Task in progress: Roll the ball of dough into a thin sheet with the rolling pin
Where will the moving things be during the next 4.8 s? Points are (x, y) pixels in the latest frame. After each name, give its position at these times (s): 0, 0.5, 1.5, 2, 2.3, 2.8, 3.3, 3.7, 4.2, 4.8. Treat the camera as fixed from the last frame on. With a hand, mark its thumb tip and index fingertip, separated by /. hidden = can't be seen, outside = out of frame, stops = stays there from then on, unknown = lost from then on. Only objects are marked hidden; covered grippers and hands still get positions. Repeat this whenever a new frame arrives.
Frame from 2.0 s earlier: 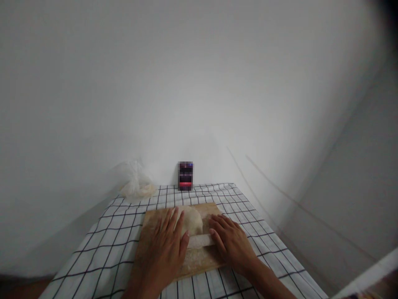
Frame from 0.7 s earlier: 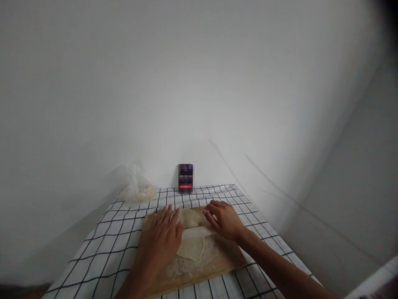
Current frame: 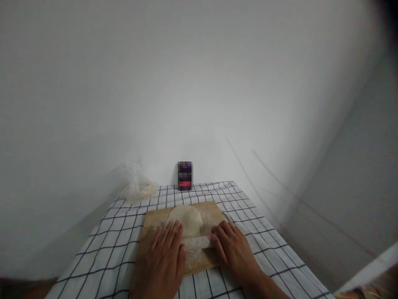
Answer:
floured wooden rolling pin: (195, 243) (191, 226) (196, 239) (194, 236) (192, 223) (195, 226) (198, 234) (199, 241) (200, 237) (198, 230)
pale round dough: (187, 224) (189, 231) (188, 225) (188, 226) (190, 230) (192, 231) (191, 226) stops
left hand: (185, 250)/(185, 226) (180, 225)/(177, 210) (184, 245)/(188, 223) (187, 240)/(185, 222) (184, 223)/(184, 211) (185, 225)/(185, 211) (189, 235)/(190, 216) (190, 243)/(190, 223) (190, 236)/(192, 218) (188, 229)/(190, 216)
right hand: (213, 235)/(211, 237) (206, 207)/(213, 220) (215, 234)/(208, 225) (212, 218)/(214, 229) (206, 205)/(215, 217) (208, 210)/(201, 207) (214, 228)/(207, 221) (215, 247)/(211, 232) (212, 247)/(212, 233) (211, 218)/(219, 232)

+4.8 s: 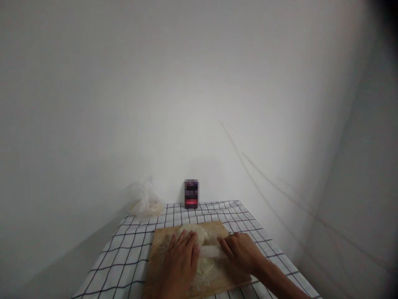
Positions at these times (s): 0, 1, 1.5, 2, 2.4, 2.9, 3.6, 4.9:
floured wooden rolling pin: (206, 251) (206, 245) (205, 248) (206, 244) (211, 261) (205, 243) (208, 249) (203, 240)
pale round dough: (199, 244) (203, 252) (197, 242) (202, 241) (194, 242) (200, 239) (201, 242) (199, 249)
left hand: (197, 249)/(199, 235) (195, 242)/(196, 228) (197, 253)/(196, 237) (198, 245)/(195, 231) (208, 279)/(206, 249) (198, 248)/(195, 231) (205, 254)/(197, 231) (190, 235)/(192, 225)
right hand: (219, 238)/(227, 255) (219, 231)/(212, 225) (214, 227)/(209, 223) (214, 226)/(209, 221) (229, 252)/(221, 237) (210, 219)/(206, 216) (220, 232)/(214, 226) (211, 219)/(209, 218)

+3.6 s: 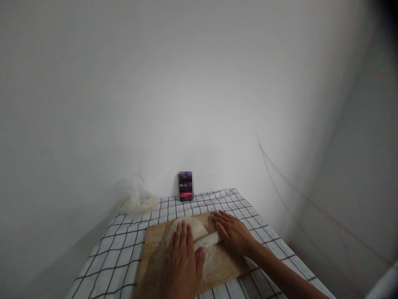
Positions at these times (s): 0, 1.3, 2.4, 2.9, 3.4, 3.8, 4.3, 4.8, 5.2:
floured wooden rolling pin: (203, 243) (199, 233) (197, 250) (196, 234) (203, 256) (200, 254) (196, 238) (199, 248) (201, 259)
left hand: (201, 249)/(191, 226) (184, 230)/(186, 219) (184, 244)/(183, 227) (183, 230)/(183, 218) (188, 258)/(188, 235) (188, 263)/(186, 239) (186, 240)/(180, 224) (193, 256)/(189, 230) (190, 271)/(192, 242)
right hand: (216, 224)/(210, 217) (206, 211)/(204, 210) (213, 244)/(208, 228) (205, 213)/(202, 213) (221, 258)/(215, 240) (217, 248)/(211, 232) (199, 213)/(196, 209) (216, 242)/(210, 229) (224, 274)/(216, 250)

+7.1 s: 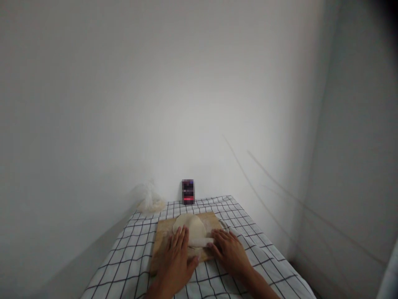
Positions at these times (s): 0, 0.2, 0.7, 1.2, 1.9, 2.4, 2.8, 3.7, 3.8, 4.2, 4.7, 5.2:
floured wooden rolling pin: (199, 243) (198, 247) (198, 249) (200, 236) (200, 231) (199, 246) (197, 239) (200, 247) (200, 243) (198, 228) (197, 240) (197, 232)
left hand: (195, 256)/(190, 230) (195, 268)/(188, 238) (195, 268)/(189, 242) (194, 234)/(190, 223) (195, 225)/(191, 214) (194, 266)/(195, 239) (192, 249)/(193, 229) (198, 266)/(196, 239) (197, 260)/(195, 234) (194, 220)/(192, 213) (193, 241)/(189, 223) (192, 226)/(190, 216)
right hand: (210, 243)/(209, 236) (211, 252)/(209, 241) (211, 255)/(208, 242) (207, 225)/(207, 222) (208, 217)/(207, 215) (214, 251)/(209, 237) (208, 230)/(205, 221) (213, 248)/(208, 233) (212, 241)/(207, 230) (203, 214)/(202, 212) (207, 238)/(204, 228) (204, 221)/(202, 216)

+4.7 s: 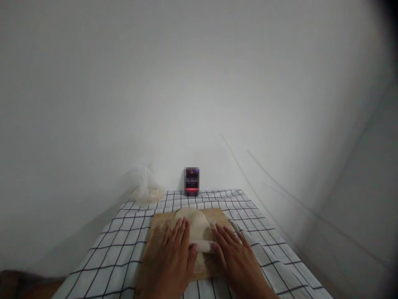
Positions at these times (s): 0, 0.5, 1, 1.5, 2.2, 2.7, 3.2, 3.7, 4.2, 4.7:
floured wooden rolling pin: (201, 247) (200, 234) (203, 239) (202, 240) (199, 255) (200, 230) (201, 247) (201, 234) (201, 240) (198, 260)
left hand: (196, 248)/(192, 223) (195, 227)/(192, 212) (199, 231)/(193, 215) (200, 240)/(191, 222) (193, 265)/(194, 236) (192, 219)/(191, 206) (195, 255)/(195, 229) (195, 225)/(194, 211) (195, 239)/(195, 220) (190, 257)/(191, 238)
right hand: (215, 245)/(209, 230) (210, 221)/(208, 213) (215, 227)/(213, 221) (214, 225)/(210, 221) (221, 272)/(219, 243) (210, 213)/(208, 210) (218, 250)/(217, 234) (212, 217)/(209, 216) (216, 233)/(211, 226) (215, 265)/(218, 254)

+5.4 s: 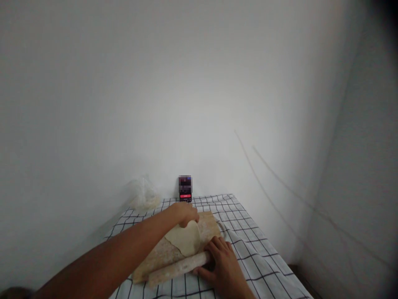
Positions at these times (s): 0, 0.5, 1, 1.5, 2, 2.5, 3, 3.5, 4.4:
floured wooden rolling pin: (184, 267) (183, 268) (225, 227) (214, 226) (178, 246) (184, 243) (180, 259) (183, 242) (179, 253)
pale round dough: (186, 235) (173, 231) (187, 210) (181, 237) stops
left hand: (199, 225)/(198, 219) (178, 227)/(182, 218) (190, 200)/(190, 199) (179, 217)/(177, 217) (168, 227)/(174, 223) (170, 229)/(174, 220) (168, 258)/(169, 233) (174, 227)/(174, 217) (166, 248)/(169, 227)
right hand: (197, 273)/(201, 255) (195, 271)/(203, 257) (228, 237)/(230, 237) (219, 237)/(223, 241) (189, 240)/(198, 238) (200, 230)/(200, 220) (199, 262)/(195, 244) (196, 230)/(197, 222) (191, 261)/(191, 243)

